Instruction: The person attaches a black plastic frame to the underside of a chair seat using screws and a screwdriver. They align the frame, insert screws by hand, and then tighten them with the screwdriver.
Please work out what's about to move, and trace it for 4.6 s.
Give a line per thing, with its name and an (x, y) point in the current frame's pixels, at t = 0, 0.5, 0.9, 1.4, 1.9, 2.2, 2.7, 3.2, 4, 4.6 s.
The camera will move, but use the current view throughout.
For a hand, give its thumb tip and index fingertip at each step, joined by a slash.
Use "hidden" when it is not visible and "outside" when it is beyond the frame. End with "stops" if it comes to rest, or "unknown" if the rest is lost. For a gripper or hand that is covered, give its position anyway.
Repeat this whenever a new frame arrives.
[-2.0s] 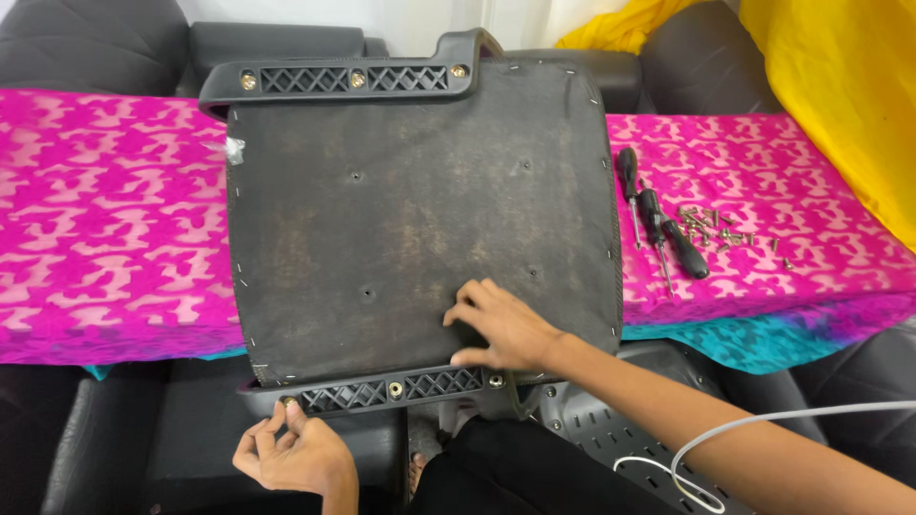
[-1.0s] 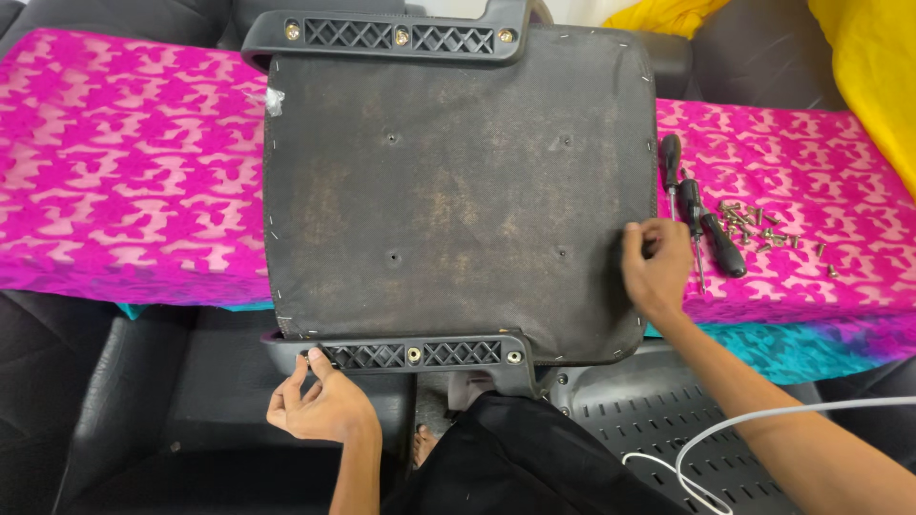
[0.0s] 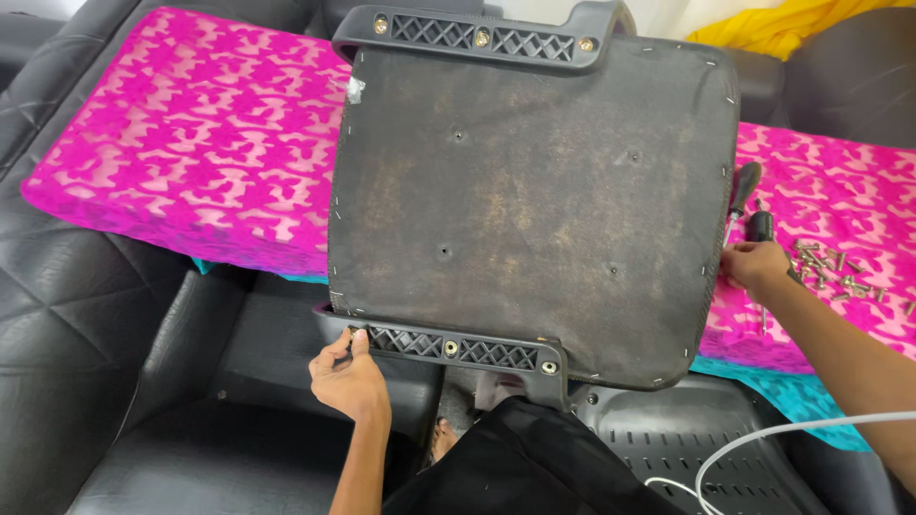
black-handled screwdriver: (740, 197) (801, 143) (574, 210) (575, 253) (459, 294) (350, 321) (289, 357) (272, 359) (251, 406) (228, 423)
black plastic lattice armrest frame: (451, 348) (446, 347) (435, 352) (426, 366) (429, 368) (431, 368) (433, 371) (430, 370) (441, 380) (447, 386)
small metal screw: (353, 332) (346, 331) (335, 338) (324, 355) (326, 354) (330, 354) (332, 354) (330, 355) (334, 354) hidden
left hand: (362, 333)/(355, 333) (357, 336)/(348, 334) (344, 336)/(337, 341) (333, 354)/(325, 357) (336, 358)/(324, 350) (340, 358)/(326, 350) (340, 356)/(326, 354) (337, 354)/(331, 359) (341, 352)/(336, 359) (342, 348)/(338, 362)
right hand: (720, 249)/(717, 257) (739, 209)/(735, 214) (566, 282)/(558, 273) (570, 228)/(554, 237) (453, 268)/(465, 269) (348, 319)/(350, 296) (307, 371)/(265, 299) (284, 368)/(252, 312) (284, 394)/(207, 392) (222, 449)/(178, 423)

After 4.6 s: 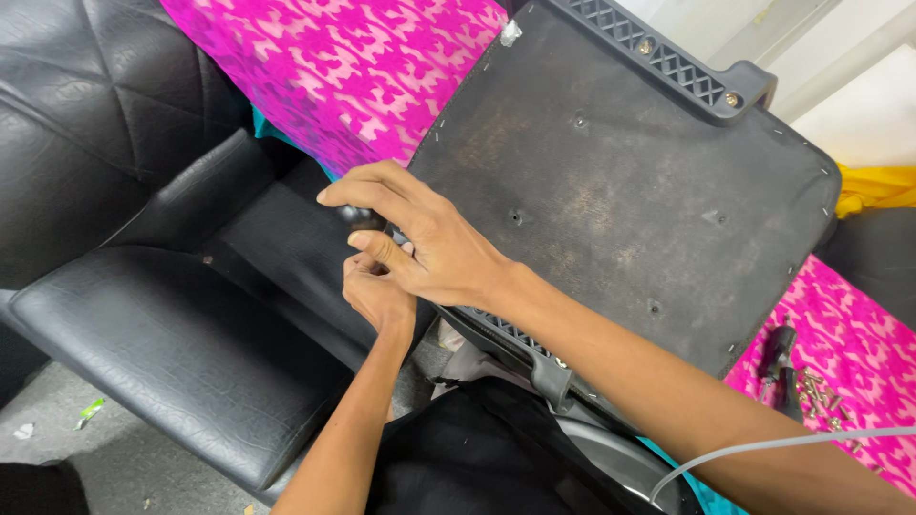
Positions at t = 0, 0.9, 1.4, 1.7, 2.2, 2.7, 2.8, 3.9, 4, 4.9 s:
black-handled screwdriver: (365, 222) (353, 235) (354, 235) (363, 238) (352, 241) (349, 255) (352, 257) (374, 238) (335, 231) (348, 245)
left hand: (411, 245)/(399, 257) (394, 239)/(377, 234) (400, 245)/(389, 244) (398, 245)/(390, 257) (394, 241)/(385, 252) (397, 252)/(387, 259) (394, 249)/(380, 252) (404, 278)/(365, 255) (403, 282)/(361, 255) (390, 272)/(371, 270)
right hand: (351, 241)/(326, 199) (325, 264)/(307, 228) (348, 261)/(302, 226) (329, 262)/(305, 222) (330, 268)/(302, 242) (341, 277)/(290, 253) (345, 278)/(290, 258) (343, 262)/(287, 227) (342, 261)/(292, 216) (343, 272)/(304, 239)

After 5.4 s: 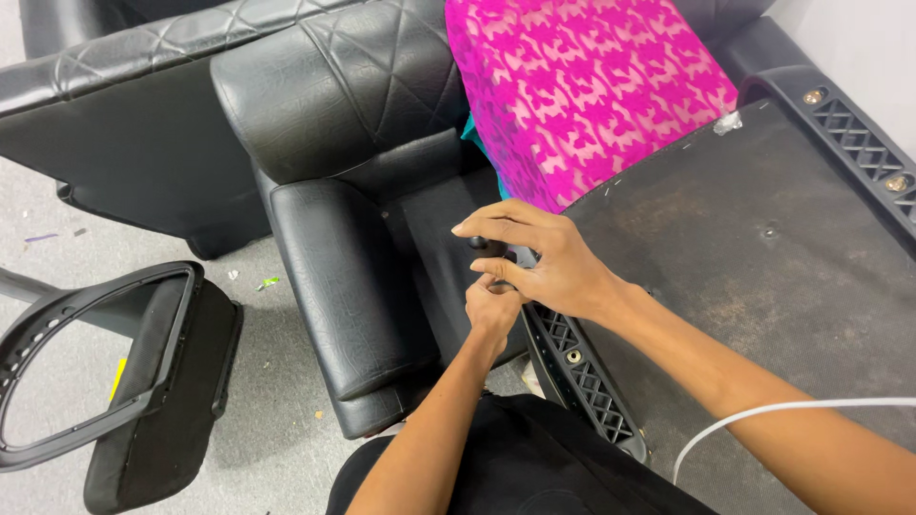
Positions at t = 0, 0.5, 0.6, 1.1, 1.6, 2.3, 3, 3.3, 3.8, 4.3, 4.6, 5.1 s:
black-handled screwdriver: (490, 248) (488, 250) (485, 253) (477, 254) (483, 246) (484, 247) (485, 239) (481, 243) (487, 240) (485, 238) (488, 228) (500, 229)
left hand: (531, 291)/(515, 275) (518, 277)/(509, 280) (517, 276)/(512, 286) (519, 269)/(509, 276) (527, 273)/(502, 270) (549, 251)/(499, 241) (570, 269)/(530, 265) (577, 285)/(535, 270) (573, 303)/(529, 283) (566, 292)/(510, 272) (536, 286)/(496, 273) (525, 288)/(509, 277)
right hand: (481, 269)/(461, 232) (477, 270)/(459, 234) (474, 273)/(454, 239) (456, 284)/(440, 243) (457, 273)/(450, 230) (471, 267)/(449, 229) (467, 260)/(444, 218) (466, 266)/(441, 224) (472, 267)/(450, 223) (474, 265)/(456, 220) (491, 248)/(465, 208) (496, 257)/(485, 207)

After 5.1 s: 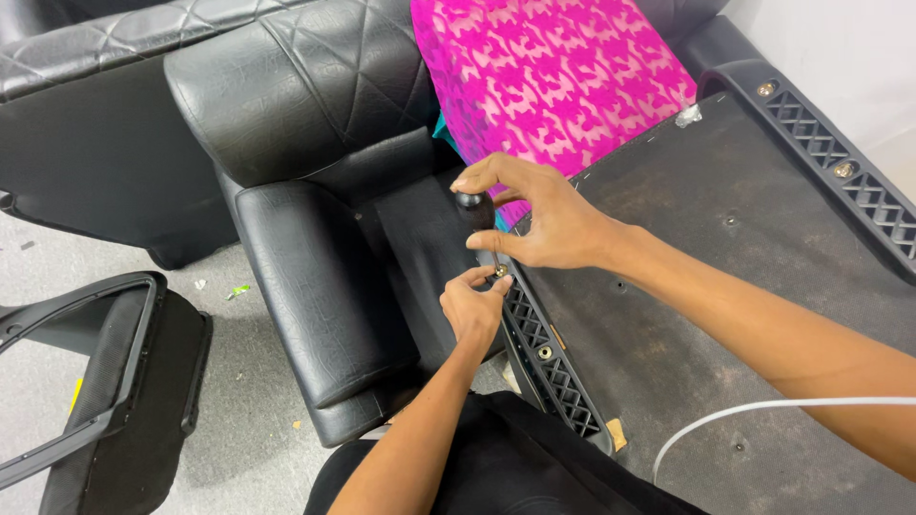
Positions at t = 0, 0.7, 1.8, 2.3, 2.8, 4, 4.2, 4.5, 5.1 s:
black-handled screwdriver: (478, 215) (463, 232) (458, 230) (456, 232) (456, 234) (454, 237) (455, 235) (448, 232) (450, 227)
right hand: (476, 244)/(463, 193) (460, 256)/(444, 219) (461, 256)/(434, 216) (452, 258)/(432, 220) (449, 260)/(433, 223) (447, 259)/(433, 229) (441, 256)/(433, 223) (440, 255)/(426, 222) (441, 252)/(430, 210)

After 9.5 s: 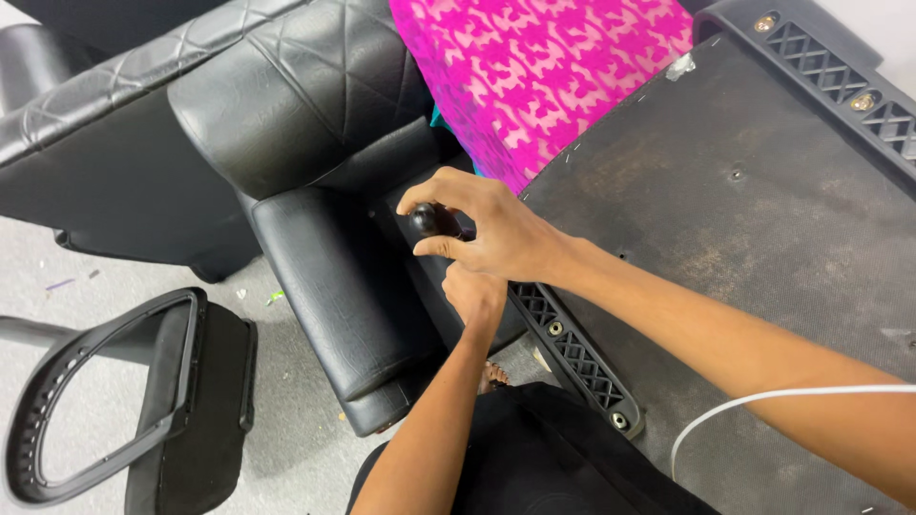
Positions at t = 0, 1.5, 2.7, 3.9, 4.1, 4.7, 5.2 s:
right hand: (421, 254)/(413, 219) (416, 246)/(399, 214) (418, 245)/(399, 208) (410, 232)/(411, 196) (423, 237)/(406, 202) (416, 244)/(397, 211) (412, 256)/(399, 223)

